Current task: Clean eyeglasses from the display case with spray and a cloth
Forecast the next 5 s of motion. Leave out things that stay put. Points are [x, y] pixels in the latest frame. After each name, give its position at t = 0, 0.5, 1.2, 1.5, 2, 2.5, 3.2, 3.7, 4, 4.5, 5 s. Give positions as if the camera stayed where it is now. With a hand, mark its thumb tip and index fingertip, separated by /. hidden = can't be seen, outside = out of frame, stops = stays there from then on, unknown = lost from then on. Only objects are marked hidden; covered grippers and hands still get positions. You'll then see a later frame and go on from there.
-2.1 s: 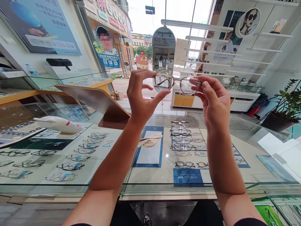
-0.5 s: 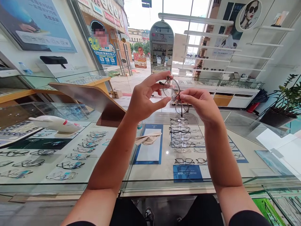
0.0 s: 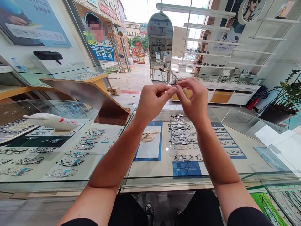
round thin-rimmed eyeglasses: [169, 77] [168, 80] [185, 137] [184, 144] [183, 149] stops
thin metal-frame eyeglasses: [180, 133] [180, 133] hidden hidden hidden [182, 136] [178, 123] [173, 122] [174, 121] [175, 120] [179, 119]
left hand: [181, 89]/[173, 95] [175, 84]/[168, 92] [181, 140]/[179, 140] [182, 147]/[181, 148] [184, 141]/[181, 142] [182, 139]/[181, 140] [175, 119]/[174, 120] [176, 121]/[171, 119] [173, 118]/[170, 119] stops
right hand: [176, 86]/[174, 89] [171, 90]/[167, 91] [201, 104]/[203, 113] [197, 105]/[202, 116] [196, 104]/[201, 115] [201, 98]/[206, 111] [184, 116]/[186, 120] [175, 121]/[176, 122] [176, 120]/[179, 121] [183, 114]/[190, 107] [183, 120]/[185, 110]

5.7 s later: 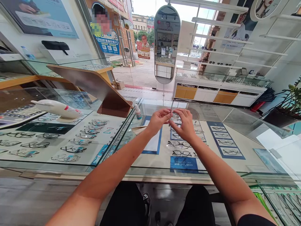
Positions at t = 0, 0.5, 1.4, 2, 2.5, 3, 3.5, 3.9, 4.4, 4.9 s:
thin metal-frame eyeglasses: [174, 116] [176, 113] [186, 107] [182, 106] [176, 114] [172, 115] [179, 109] stops
small white spray bottle: [138, 112] [138, 112] [139, 108] [154, 111] [160, 114] [162, 117] [171, 120] [153, 107] [145, 107] [144, 107]
left hand: [176, 115]/[170, 115] [172, 116]/[171, 110] [147, 113]/[143, 107] [150, 95]/[155, 113] [163, 103]/[164, 117] [166, 107]/[165, 118] [176, 119]/[166, 126] [158, 106]/[157, 109] [148, 110]/[147, 108] [151, 109]/[143, 102]
right hand: [170, 120]/[171, 111] [176, 116]/[175, 112] [183, 111]/[181, 110] [180, 112]/[178, 111] [175, 116]/[174, 122] [173, 119]/[169, 124] [178, 113]/[173, 114] [181, 111]/[175, 112] stops

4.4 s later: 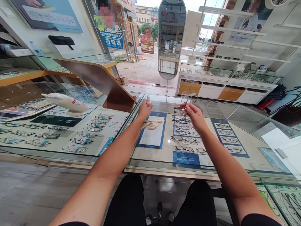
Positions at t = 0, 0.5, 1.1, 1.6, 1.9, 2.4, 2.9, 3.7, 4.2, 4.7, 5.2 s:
beige cleaning cloth: [152, 124] [152, 124] [157, 123] [154, 124] [154, 122] [158, 115] [171, 120] [175, 120] [175, 125] [176, 121] [176, 120]
left hand: [151, 105]/[150, 104] [154, 105]/[146, 97] [158, 123]/[158, 117] [160, 123]/[158, 119] [159, 114]/[158, 117] [164, 104]/[160, 111] [176, 107]/[176, 108] [177, 107]/[174, 111] [183, 115]/[180, 110] [183, 114]/[184, 117] [186, 120]/[184, 116]

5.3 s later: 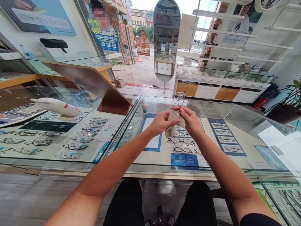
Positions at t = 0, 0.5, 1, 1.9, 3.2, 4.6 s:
thin metal-frame eyeglasses: [179, 105] [179, 105] [178, 105] [179, 106] [172, 110] [171, 110]
beige cleaning cloth: [172, 122] [174, 120] [171, 118] [174, 121] [166, 116] [167, 118]
left hand: [182, 122]/[181, 117] [184, 121]/[181, 110] [180, 113]/[177, 110] [183, 123]/[181, 115] [162, 98]/[169, 104] [166, 102]/[173, 108]
right hand: [179, 109]/[174, 110] [180, 107]/[174, 108] [178, 109]/[170, 109] [180, 109]/[175, 108] [175, 114]/[172, 116] [173, 114]/[171, 117]

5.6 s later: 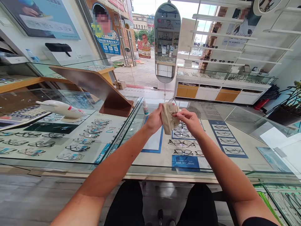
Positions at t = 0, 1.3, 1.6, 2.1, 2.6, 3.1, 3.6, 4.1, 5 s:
beige cleaning cloth: [168, 117] [170, 119] [171, 119] [171, 119] [170, 120] [170, 120] [171, 118] [169, 119] [167, 124]
left hand: [164, 100]/[173, 105] [173, 110]/[174, 111] [172, 108]/[172, 112] [178, 116]/[172, 110] [176, 115]/[171, 111] [174, 110]/[172, 110] [177, 116]/[175, 113] [176, 111]/[172, 111] [170, 106]/[170, 115]
right hand: [176, 114]/[173, 118] [175, 115]/[173, 120] [175, 116]/[173, 119] [174, 117]/[173, 121] [172, 120]/[172, 124] [172, 119]/[171, 122] [173, 117]/[172, 121] [170, 120]/[171, 125] [172, 120]/[169, 125]

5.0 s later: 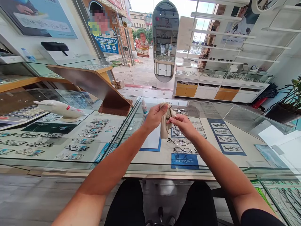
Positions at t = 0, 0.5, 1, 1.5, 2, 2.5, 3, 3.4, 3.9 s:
thin metal-frame eyeglasses: [169, 114] [168, 113] [178, 109] [178, 106] [180, 106] [182, 105] [176, 115] [177, 113] [178, 68]
beige cleaning cloth: [165, 121] [165, 121] [171, 113] [166, 114] [153, 122] [156, 129] [155, 132] stops
left hand: [169, 104]/[168, 114] [170, 106]/[168, 112] [171, 109]/[171, 109] [160, 99]/[161, 103] [160, 114]/[155, 113] [156, 117]/[155, 114] [177, 119]/[174, 104] [180, 121]/[174, 107] [180, 76]/[163, 59]
right hand: [170, 118]/[168, 124] [169, 118]/[167, 124] [179, 109]/[176, 115] [181, 107]/[179, 112] [183, 105]/[180, 111] [184, 104]/[183, 110] [179, 114]/[180, 121] [183, 113]/[181, 120] [186, 86]/[195, 60]

